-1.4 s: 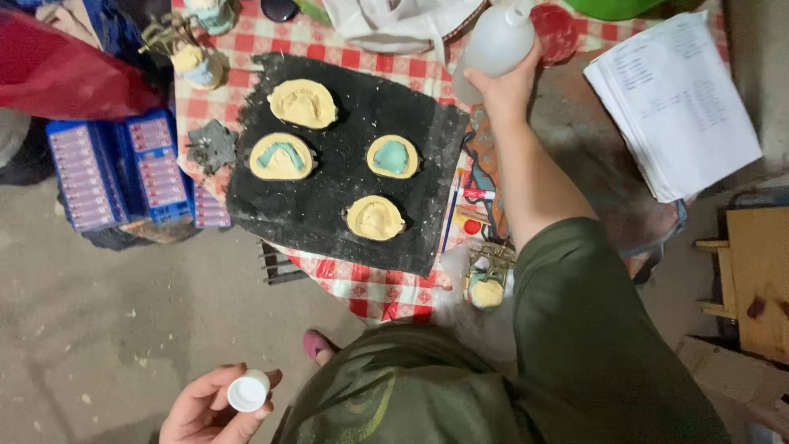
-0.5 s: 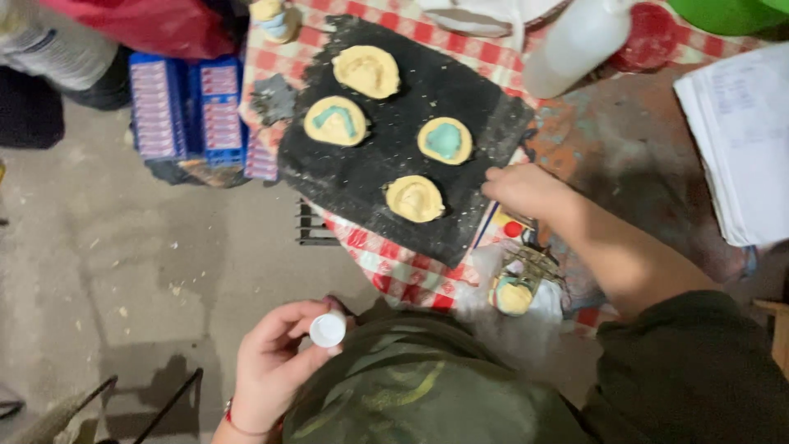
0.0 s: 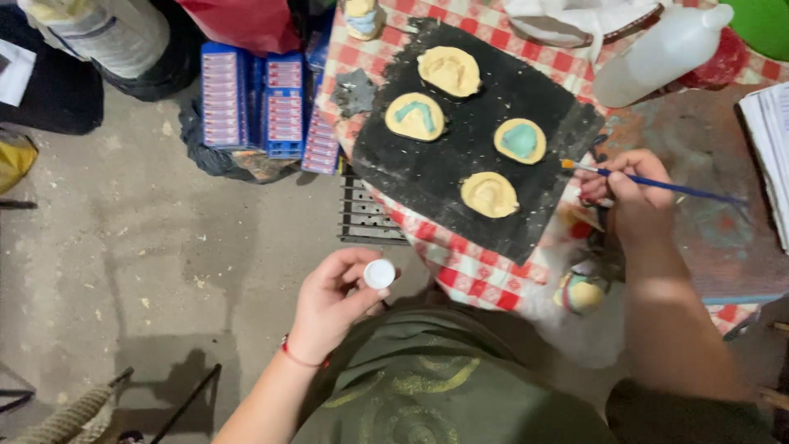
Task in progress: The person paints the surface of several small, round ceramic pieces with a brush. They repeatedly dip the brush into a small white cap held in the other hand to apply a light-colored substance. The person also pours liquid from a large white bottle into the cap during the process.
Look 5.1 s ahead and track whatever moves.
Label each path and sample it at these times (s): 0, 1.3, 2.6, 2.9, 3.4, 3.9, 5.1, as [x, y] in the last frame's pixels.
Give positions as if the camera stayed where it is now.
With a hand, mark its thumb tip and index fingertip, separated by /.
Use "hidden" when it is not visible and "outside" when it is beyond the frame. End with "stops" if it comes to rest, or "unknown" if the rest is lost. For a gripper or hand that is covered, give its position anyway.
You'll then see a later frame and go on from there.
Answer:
small white bottle cap: [380, 274] [399, 161] [397, 174] [396, 172] [397, 175] [403, 177] [411, 152]
blue-handled paintbrush: [653, 184] [460, 91] [445, 74] [419, 63] [455, 73] [471, 85] [482, 79]
left hand: [385, 292]/[375, 262] [405, 175]/[399, 148] [399, 186]/[399, 162] [399, 185]/[397, 159] [401, 187]/[399, 163] [406, 191]/[405, 165] [415, 168]/[413, 140]
right hand: [610, 173]/[611, 169] [449, 90]/[444, 98] [423, 89]/[419, 92] [403, 89]/[401, 94] [425, 84]/[423, 88] [447, 88]/[447, 95] [461, 89]/[460, 90]

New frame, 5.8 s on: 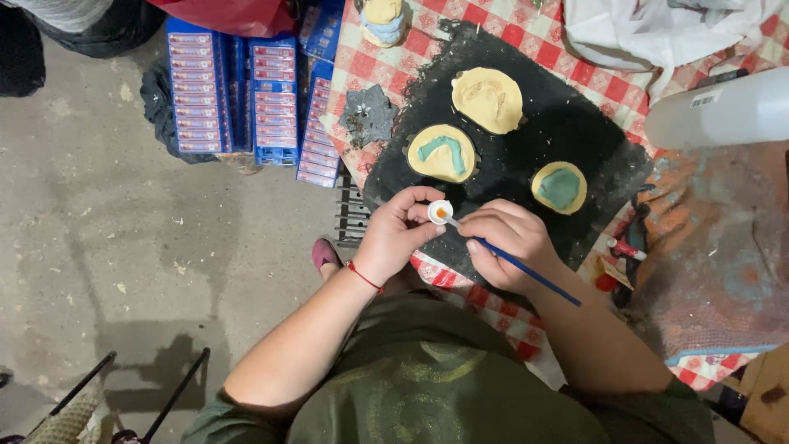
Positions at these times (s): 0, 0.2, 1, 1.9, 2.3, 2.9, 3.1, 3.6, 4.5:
small white bottle cap: [440, 212] [438, 211] [441, 233] [438, 237] [439, 240] [439, 244] [438, 244] [441, 243] [432, 221]
blue-handled paintbrush: [509, 258] [518, 186] [505, 150] [478, 137] [484, 151] [511, 147] [525, 143] [510, 163] [507, 266]
left hand: [447, 231]/[443, 197] [442, 227]/[439, 196] [445, 252]/[444, 221] [440, 257]/[439, 224] [443, 260]/[442, 227] [442, 264]/[441, 231] [443, 265]/[442, 230] [445, 264]/[444, 229] [440, 239]/[435, 206]
right hand: [468, 237]/[458, 233] [496, 176]/[489, 183] [477, 150]/[474, 153] [454, 140]/[454, 135] [463, 165]/[461, 163] [488, 151]/[483, 155] [498, 143]/[490, 142] [491, 154]/[477, 145] [467, 249]/[455, 245]

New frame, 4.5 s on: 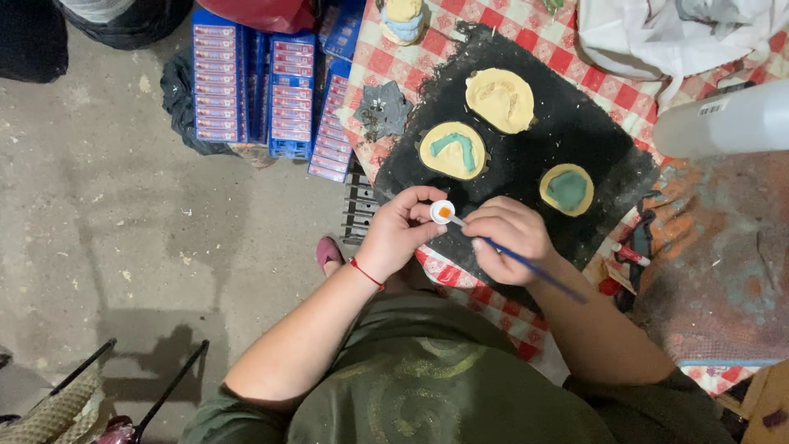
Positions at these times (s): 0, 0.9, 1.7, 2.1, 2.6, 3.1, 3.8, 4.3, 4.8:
small white bottle cap: [441, 212] [436, 225] [437, 232] [440, 232] [431, 227] [430, 231] [434, 235] [437, 238] [448, 262]
blue-handled paintbrush: [514, 255] [488, 125] [494, 108] [509, 116] [511, 145] [445, 93] [445, 106] [476, 141] [433, 193]
left hand: [448, 230]/[445, 198] [437, 244]/[437, 213] [438, 250]/[439, 219] [440, 250]/[442, 217] [434, 245]/[434, 214] [432, 250]/[432, 218] [436, 252]/[437, 220] [438, 256]/[442, 225] [446, 280]/[454, 252]
right hand: [475, 237]/[464, 233] [462, 130]/[461, 128] [476, 121]/[475, 125] [487, 125]/[488, 134] [489, 154]/[485, 155] [432, 116]/[431, 119] [434, 120]/[434, 121] [446, 153]/[445, 157] [415, 184]/[406, 174]

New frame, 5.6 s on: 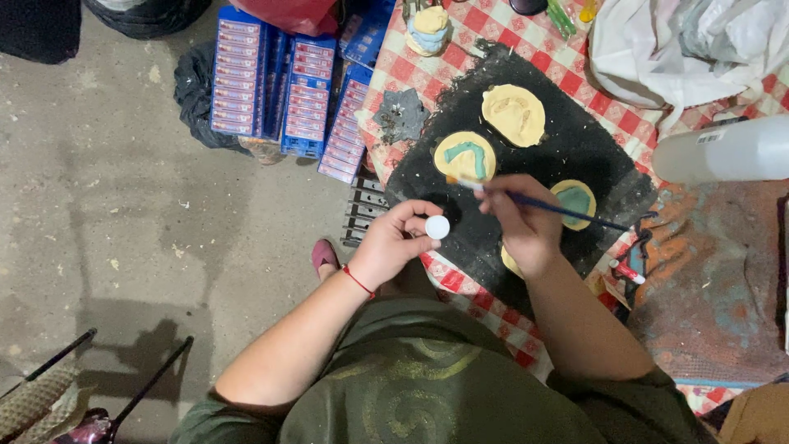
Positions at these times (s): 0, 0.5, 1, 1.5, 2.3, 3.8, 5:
blue-handled paintbrush: [538, 203] [505, 265] [471, 145] [501, 94] [510, 137] [537, 156] [504, 114]
left hand: [441, 246]/[441, 213] [443, 240]/[443, 207] [438, 246]/[439, 217] [439, 250]/[441, 220] [443, 252]/[445, 222] stops
right hand: [493, 191]/[487, 187] [464, 244]/[456, 241] [450, 155]/[449, 154] [481, 110]/[482, 113] [492, 145]/[489, 149] [507, 154]/[503, 157] [485, 123]/[482, 122]

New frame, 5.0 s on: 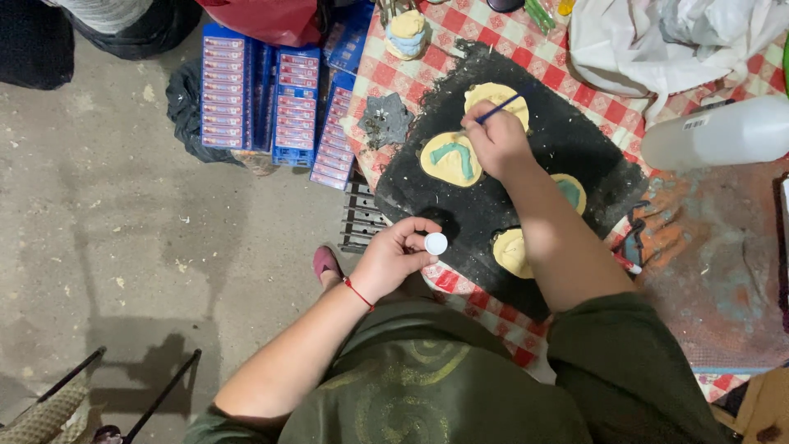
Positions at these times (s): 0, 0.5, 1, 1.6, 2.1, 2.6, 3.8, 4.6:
small white bottle cap: [435, 243] [433, 241] [433, 242] [433, 244] [434, 245] [434, 244] [427, 248] [436, 227]
blue-handled paintbrush: [488, 115] [491, 120] [471, 119] [464, 120] [501, 137] [506, 145] [445, 124] [500, 148]
right hand: [471, 124]/[467, 124] [473, 134]/[474, 135] [458, 136]/[454, 133] [455, 135]/[457, 132] [480, 147]/[478, 144] [481, 144]/[476, 143] [434, 137]/[436, 140] [481, 149]/[478, 152]

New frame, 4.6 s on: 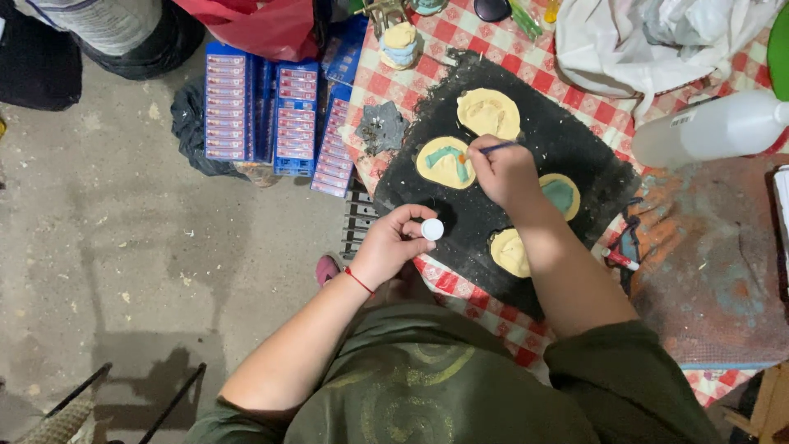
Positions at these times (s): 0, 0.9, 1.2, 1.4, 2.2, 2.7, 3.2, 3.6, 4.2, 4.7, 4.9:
small white bottle cap: [432, 228] [449, 184] [456, 183] [459, 181] [456, 202] [462, 208] [462, 213] stops
blue-handled paintbrush: [491, 149] [509, 229] [525, 199] [530, 189] [516, 91] [517, 99] [530, 80] [516, 54] [533, 54] [569, 67] [574, 75]
left hand: [434, 247]/[434, 218] [454, 202]/[453, 172] [462, 200]/[460, 170] [462, 198]/[464, 169] [459, 217]/[459, 190] [462, 224]/[465, 198] [462, 229]/[465, 203] stops
right hand: [472, 151]/[470, 154] [476, 211]/[467, 199] [486, 183]/[477, 182] [483, 177]/[475, 178] [482, 96]/[480, 102] [492, 96]/[490, 98] [501, 75]/[496, 93] [489, 66]/[487, 79] [500, 62]/[496, 75] [535, 72]/[527, 91] [541, 83]/[537, 88]

